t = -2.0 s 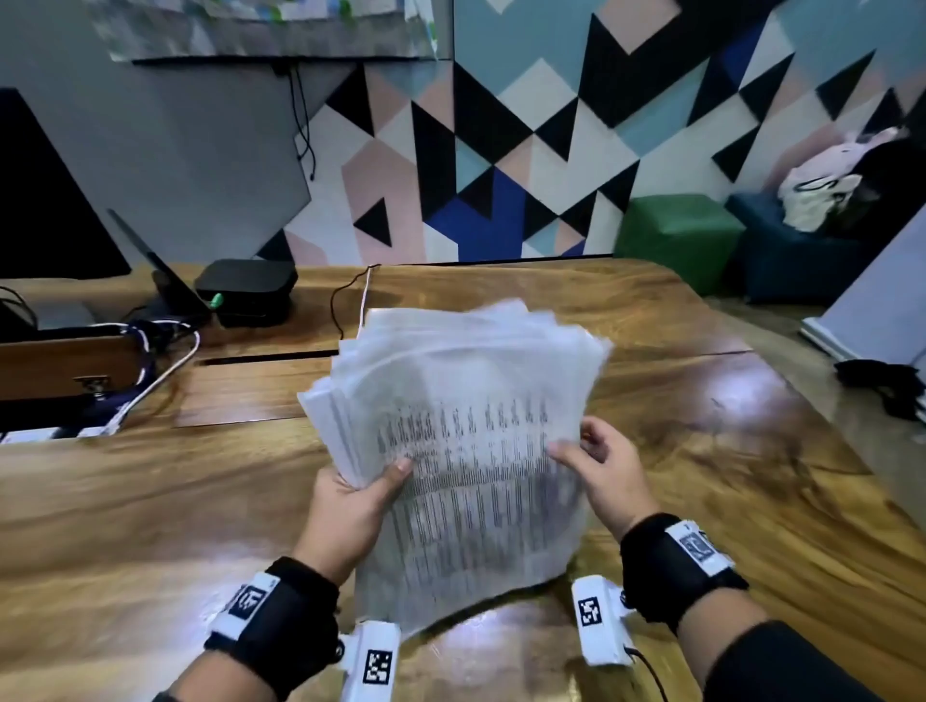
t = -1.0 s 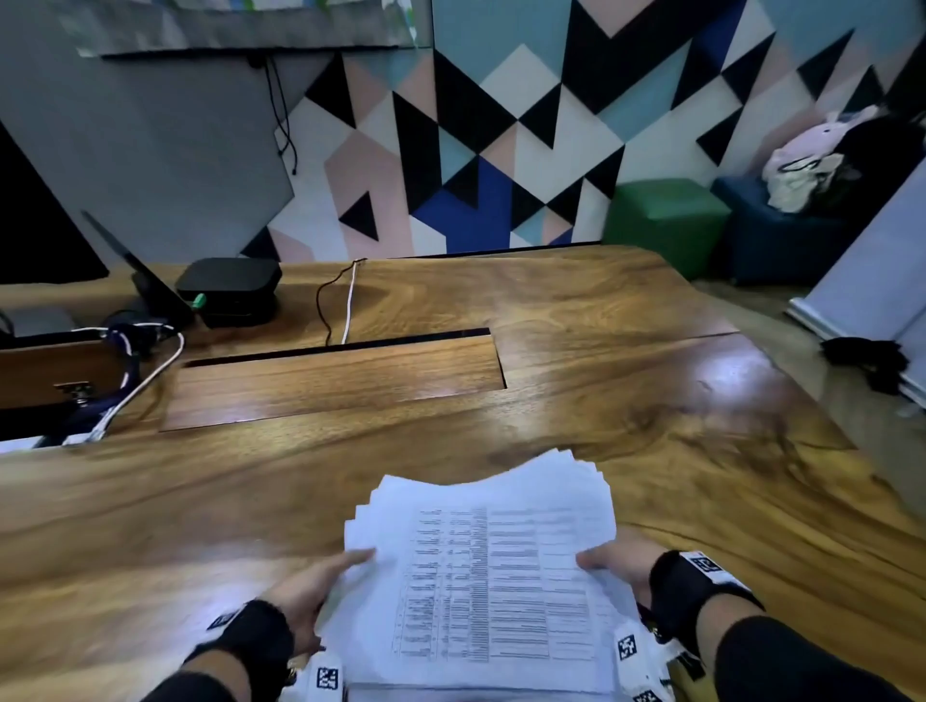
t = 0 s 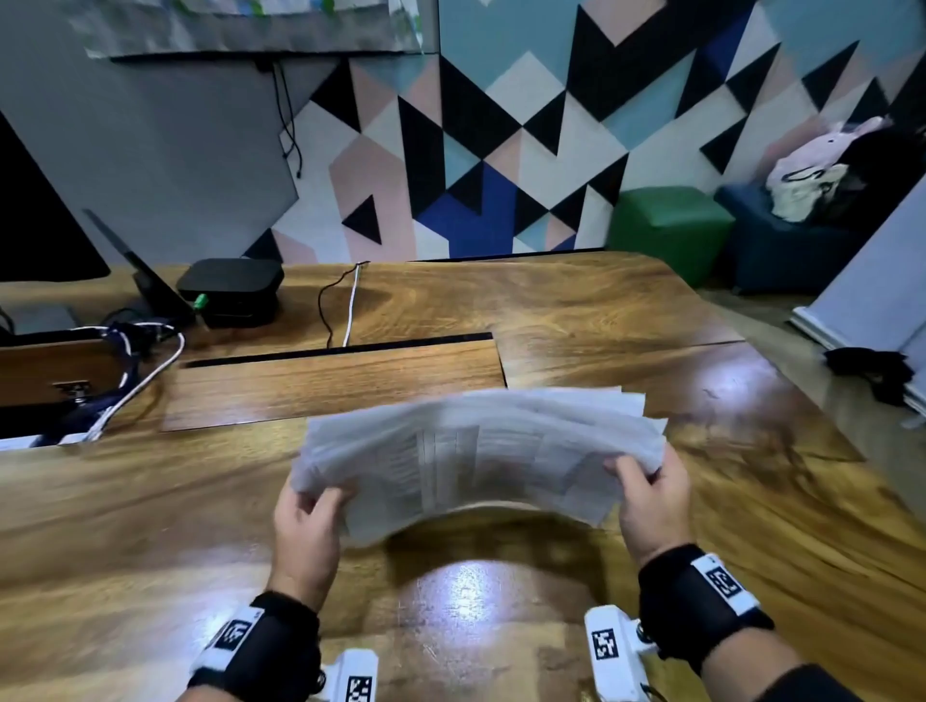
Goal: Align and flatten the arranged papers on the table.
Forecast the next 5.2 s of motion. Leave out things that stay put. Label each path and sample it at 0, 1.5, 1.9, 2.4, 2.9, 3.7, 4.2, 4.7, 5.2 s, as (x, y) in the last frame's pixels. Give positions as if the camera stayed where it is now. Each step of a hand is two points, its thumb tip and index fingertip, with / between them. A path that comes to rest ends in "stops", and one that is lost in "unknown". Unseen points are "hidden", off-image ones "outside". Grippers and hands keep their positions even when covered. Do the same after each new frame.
stack of printed white papers: (477, 453) (460, 461) (480, 417) (471, 447) (469, 425) (462, 440) (414, 417) (461, 481) (467, 474)
left hand: (343, 488)/(342, 464) (418, 444)/(413, 417) (405, 425)/(410, 405) (378, 457)/(383, 442) (384, 439)/(378, 416) (374, 434)/(362, 407) (358, 432)/(355, 414) (323, 480)/(354, 482) (365, 488)/(356, 475)
right hand: (610, 454)/(612, 441) (552, 396)/(542, 395) (566, 396)/(562, 374) (553, 425)/(552, 422) (546, 417)/(555, 399) (548, 414)/(548, 397) (544, 470)/(542, 463) (562, 483)/(551, 469) (576, 464)/(578, 461)

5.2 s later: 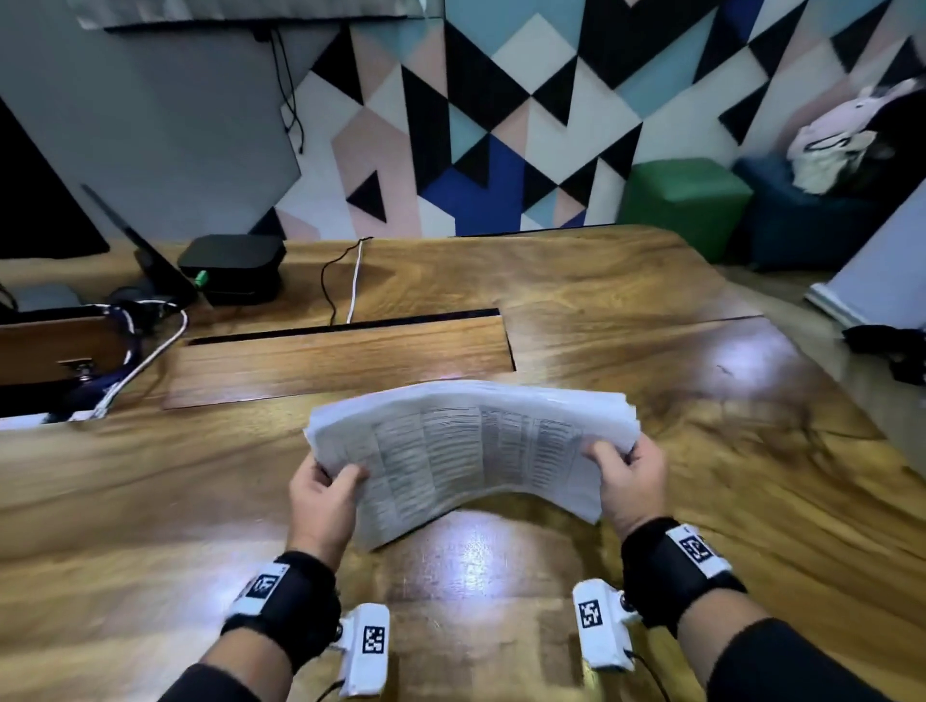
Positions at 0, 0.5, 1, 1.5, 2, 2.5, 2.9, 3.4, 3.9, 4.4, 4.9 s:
stack of printed white papers: (472, 449) (476, 454) (472, 448) (470, 437) (460, 412) (463, 402) (481, 378) (478, 432) (480, 419) (479, 485) (477, 501)
left hand: (368, 463)/(358, 450) (346, 455)/(354, 441) (342, 448)/(345, 433) (344, 457)/(347, 441) (383, 344)/(379, 344) (360, 373)/(355, 352) (401, 400)/(396, 373) (391, 429)/(384, 408) (394, 428)/(395, 400) (409, 492)/(416, 498) (411, 517)/(410, 518)
right hand: (585, 439)/(587, 436) (596, 432)/(592, 427) (592, 420)/(591, 405) (589, 424)/(587, 412) (541, 392)/(549, 317) (549, 367)/(541, 360) (553, 396)/(552, 372) (552, 413)/(555, 393) (562, 413)/(550, 388) (550, 481)/(542, 482) (539, 495)/(550, 490)

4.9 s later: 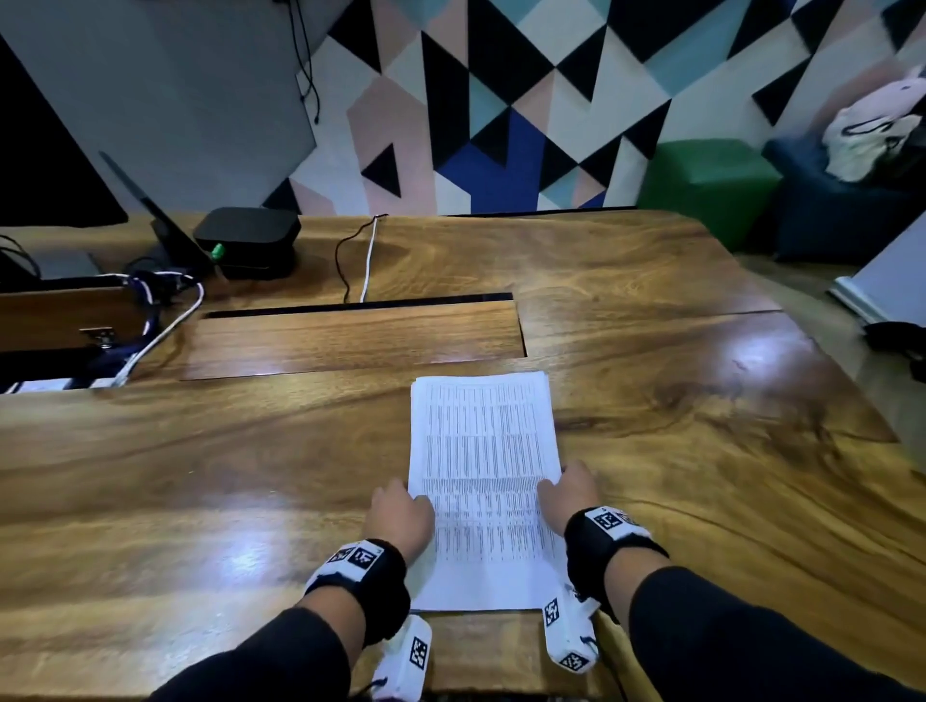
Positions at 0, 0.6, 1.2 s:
left hand: (419, 497)/(417, 498) (405, 521)/(414, 524) (402, 458)/(390, 452)
right hand: (544, 482)/(555, 477) (553, 510)/(550, 525) (555, 444)/(546, 444)

